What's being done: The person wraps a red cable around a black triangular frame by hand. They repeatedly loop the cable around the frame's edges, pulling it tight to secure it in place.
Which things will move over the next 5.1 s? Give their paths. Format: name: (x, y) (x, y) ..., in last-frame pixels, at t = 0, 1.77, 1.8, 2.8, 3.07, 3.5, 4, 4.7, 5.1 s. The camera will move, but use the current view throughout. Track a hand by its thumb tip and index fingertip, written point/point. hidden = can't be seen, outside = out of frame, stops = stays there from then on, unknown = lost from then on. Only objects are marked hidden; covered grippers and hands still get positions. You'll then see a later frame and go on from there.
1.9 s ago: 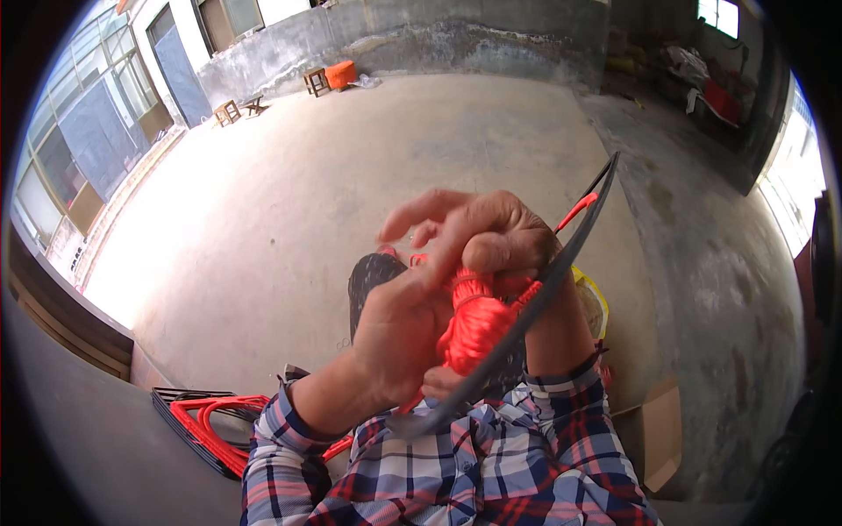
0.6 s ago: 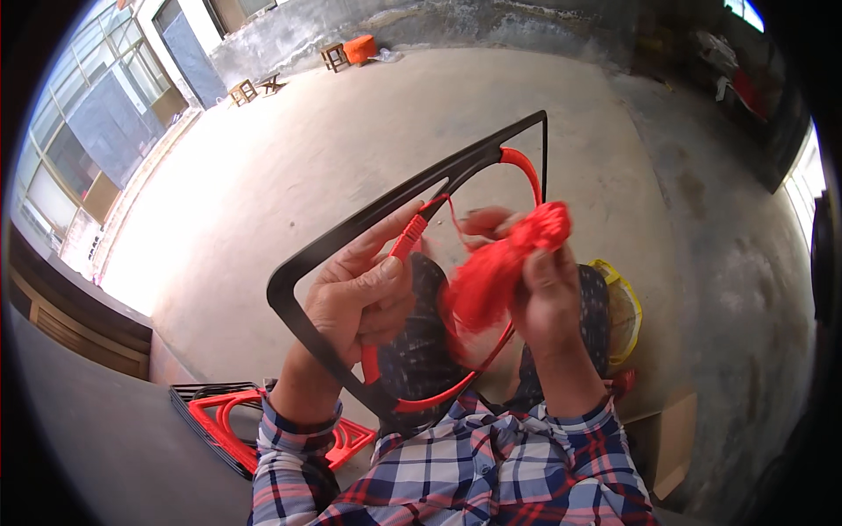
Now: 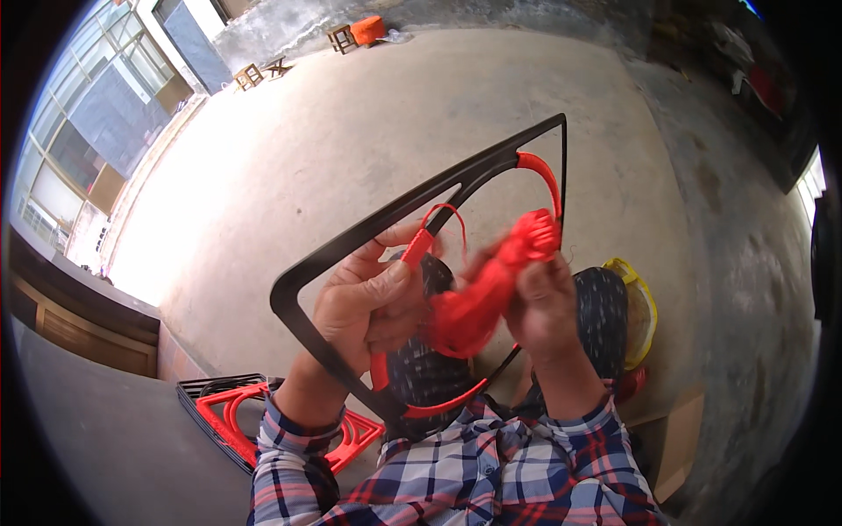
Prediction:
black frame partly wrapped in red: (420, 246) (442, 245) (447, 245) (457, 258) (525, 295) (469, 245) (439, 246) (360, 246) (415, 255)
bundle of red cord: (489, 287) (536, 221) (559, 221) (505, 276) (501, 211) (424, 238) (573, 239) (507, 329) (485, 330)
left hand: (401, 262)/(427, 230) (432, 254)/(466, 219) (426, 245)/(464, 214) (425, 273)/(456, 230) (440, 270)/(526, 277) (425, 279)/(471, 240) (429, 294)/(450, 210) (332, 243)/(378, 231) (388, 265)/(425, 223)
right hand: (542, 269)/(500, 238) (626, 216)/(605, 161) (648, 206)/(623, 159) (510, 230)/(502, 222) (530, 196)/(495, 180) (497, 265)/(490, 209) (662, 219)/(629, 186) (495, 315)/(506, 304) (470, 305)/(477, 286)

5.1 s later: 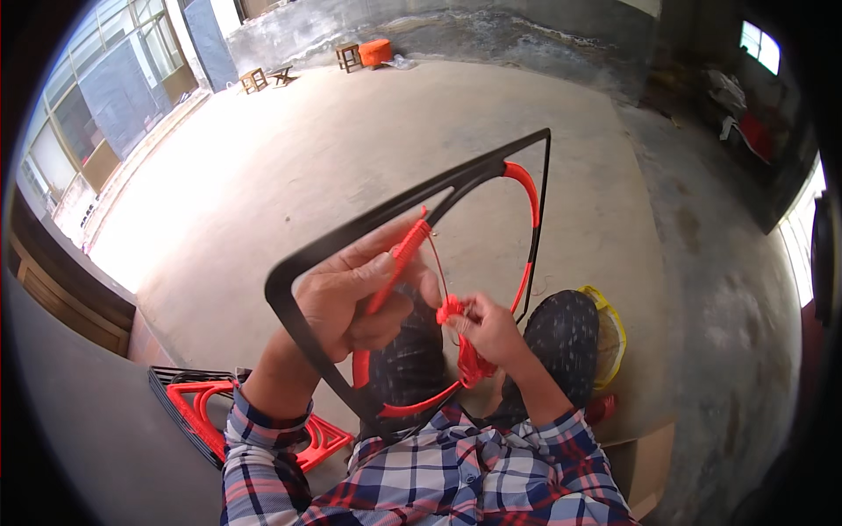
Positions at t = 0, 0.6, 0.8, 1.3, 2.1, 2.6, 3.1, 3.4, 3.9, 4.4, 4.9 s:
black frame partly wrapped in red: (412, 245) (528, 282) (449, 227) (441, 235) (445, 243) (547, 297) (468, 229) (429, 226) (440, 237) (566, 303) (473, 228)
bundle of red cord: (466, 342) (482, 272) (418, 235) (530, 228) (466, 307) (503, 290) (439, 232) (627, 256) (464, 321) (519, 309) (421, 225)
left hand: (387, 248)/(423, 218) (435, 255)/(507, 267) (432, 259)/(454, 238) (420, 265)/(458, 215) (422, 238)/(461, 229) (456, 235)/(532, 283) (463, 276)/(483, 223) (419, 260)/(444, 194) (423, 237)/(460, 232) (454, 227)/(548, 290) (451, 243)/(473, 228)
right hand: (452, 316)/(460, 299) (499, 209)/(459, 190) (490, 279)/(485, 216) (622, 243)/(605, 208) (469, 259)/(455, 258) (513, 216)/(464, 199) (522, 278)/(537, 207) (654, 233)/(636, 202) (462, 272)/(460, 268) (531, 219)/(484, 207) (495, 292)/(507, 204)

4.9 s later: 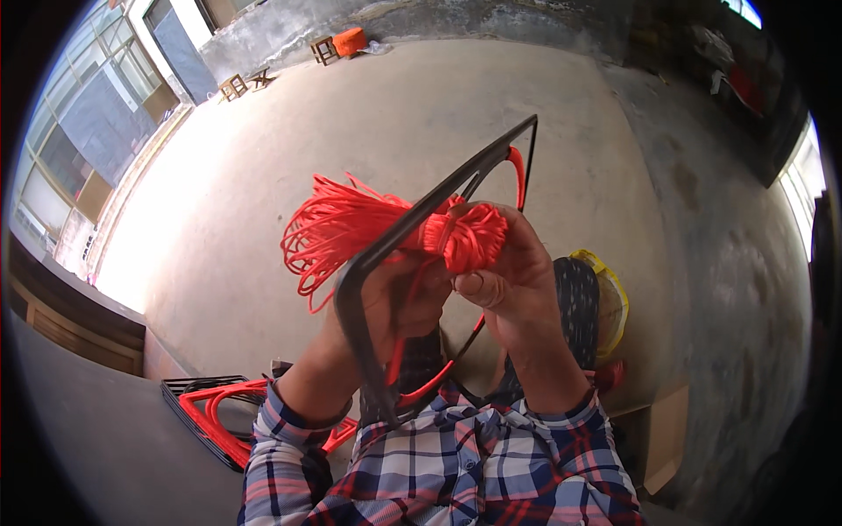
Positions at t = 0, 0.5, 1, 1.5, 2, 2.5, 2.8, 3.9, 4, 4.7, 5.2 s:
black frame partly wrapped in red: (441, 230) (408, 234) (480, 249) (527, 294) (459, 224) (422, 226) (417, 231) (521, 318) (501, 288) (418, 232) (425, 236)
bundle of red cord: (392, 234) (542, 273) (485, 224) (469, 305) (421, 234) (566, 223) (474, 305) (470, 337) (449, 285) (570, 230) (484, 297)
left hand: (420, 248)/(443, 229) (394, 247)/(422, 205) (456, 260)/(482, 275) (439, 232)/(515, 286) (458, 267)/(461, 236) (408, 247)/(434, 202) (393, 243)/(425, 214) (415, 261)/(500, 303) (413, 285)/(477, 307) (411, 271)/(431, 206) (401, 241)/(441, 215)
right hand: (462, 288)/(469, 205) (573, 228)/(556, 220) (497, 178)/(485, 173) (466, 246)/(434, 247) (495, 275)/(505, 201) (611, 221)/(609, 196) (475, 277)/(483, 259) (456, 265)/(421, 257) (455, 217)/(428, 197) (631, 210)/(615, 179) (500, 268)/(488, 237)

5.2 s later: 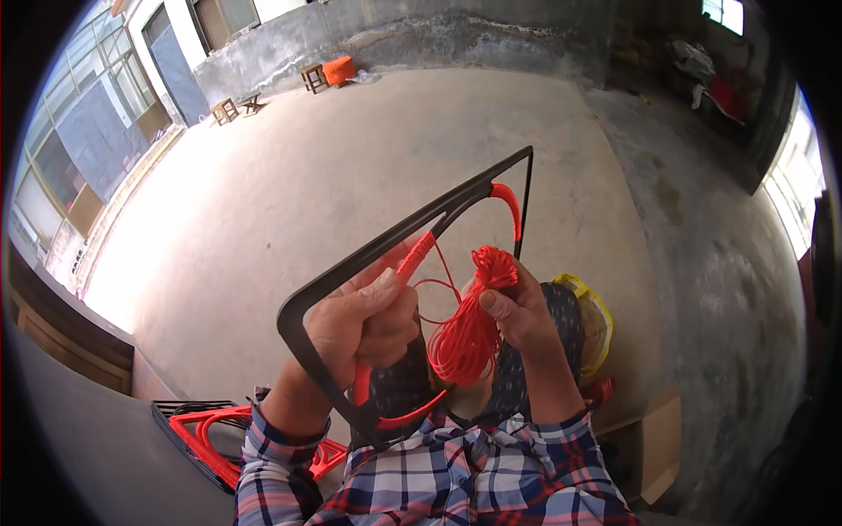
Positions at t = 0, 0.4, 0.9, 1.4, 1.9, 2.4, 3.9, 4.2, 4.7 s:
black frame partly wrapped in red: (413, 260) (453, 273) (505, 337) (411, 262) (410, 269) (447, 269) (410, 269) (431, 272) (481, 314)
bundle of red cord: (471, 320) (474, 269) (464, 349) (377, 295) (519, 252) (487, 303) (483, 329) (462, 305) (454, 292)
left hand: (390, 265)/(428, 241) (431, 290)/(464, 267) (407, 277)/(494, 315) (376, 275)/(414, 291) (385, 283)/(414, 244) (426, 277)/(449, 252) (384, 263)/(433, 285) (414, 281)/(451, 271) (388, 259)/(487, 295)
right hand: (486, 291)/(474, 261) (484, 228)/(463, 210) (469, 294)/(426, 309) (447, 324)/(443, 269) (587, 259)/(577, 232) (505, 263)/(487, 256) (513, 282)/(493, 293) (479, 283)/(464, 261) (466, 256)/(421, 281)

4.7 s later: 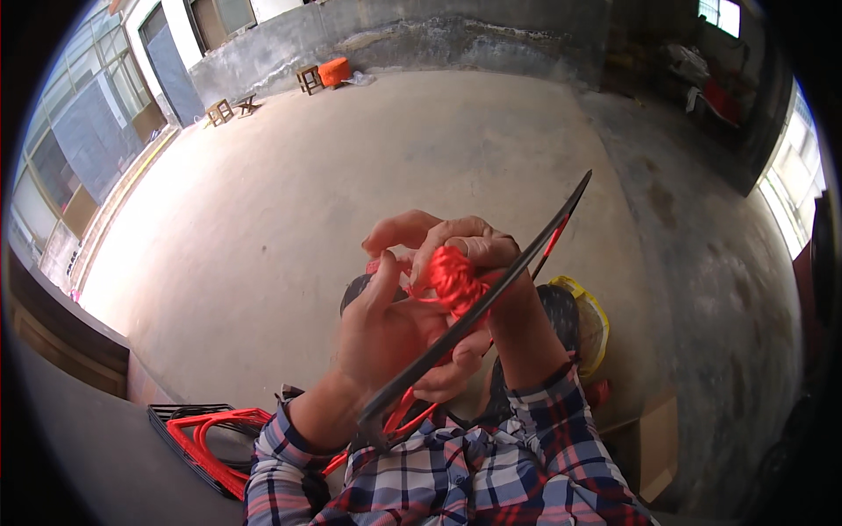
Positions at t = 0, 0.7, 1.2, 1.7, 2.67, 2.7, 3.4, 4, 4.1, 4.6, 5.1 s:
black frame partly wrapped in red: (483, 305) (424, 256) (407, 251) (454, 267) (447, 253) (446, 250) (399, 244) (385, 253) (401, 257) (476, 302) (415, 259)
bundle of red cord: (457, 283) (392, 272) (492, 277) (453, 263) (406, 245) (406, 246) (578, 260) (449, 338) (449, 323) (438, 280) (392, 262)
left hand: (390, 252)/(489, 287) (422, 292)/(425, 285) (390, 270)/(415, 231) (431, 276)/(458, 250) (426, 263)/(419, 298) (430, 261)/(419, 296) (382, 257)/(407, 227) (352, 247)/(410, 258) (371, 260)/(420, 264) (379, 249)/(491, 282) (404, 287)/(417, 291)
right hand: (468, 246)/(424, 272) (458, 309)/(465, 245) (518, 267)/(529, 252) (468, 226)/(458, 213) (496, 256)/(500, 230) (485, 273)/(492, 235) (616, 224)/(591, 210) (438, 319)/(440, 310) (442, 293)/(441, 288) (450, 228)/(427, 236) (457, 297)/(450, 248)

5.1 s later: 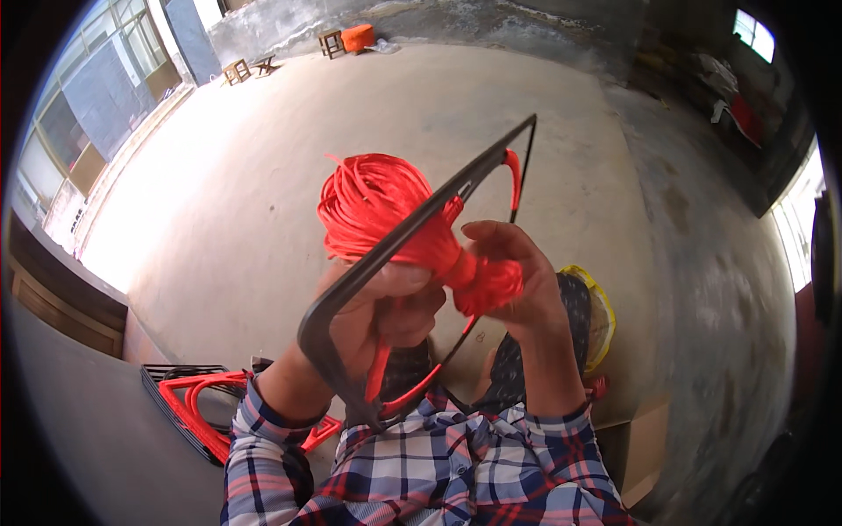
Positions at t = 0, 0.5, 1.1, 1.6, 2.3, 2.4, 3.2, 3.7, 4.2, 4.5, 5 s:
black frame partly wrapped in red: (437, 234) (405, 230) (395, 233) (499, 277) (434, 227) (446, 231) (379, 218) (464, 254) (491, 275) (450, 234) (416, 237)
bundle of red cord: (408, 234) (598, 265) (458, 312) (485, 210) (414, 236) (423, 236) (503, 309) (476, 233) (438, 255) (402, 231) (506, 229)
left hand: (422, 266)/(435, 271) (392, 264)/(425, 222) (366, 230)/(419, 227) (413, 237)/(511, 265) (424, 267)/(426, 284) (439, 269)/(434, 279) (351, 226)/(395, 222) (413, 266)/(468, 248) (388, 238)/(473, 280) (365, 228)/(447, 233) (368, 257)/(433, 236)
right hand: (479, 282)/(473, 224) (647, 229)/(623, 203) (452, 284)/(448, 273) (502, 177)/(470, 165) (453, 322)/(461, 253) (458, 308)/(477, 245) (495, 282)/(493, 279) (483, 195)/(464, 188) (468, 205)/(453, 176) (439, 290)/(460, 226) (615, 225)/(591, 182)

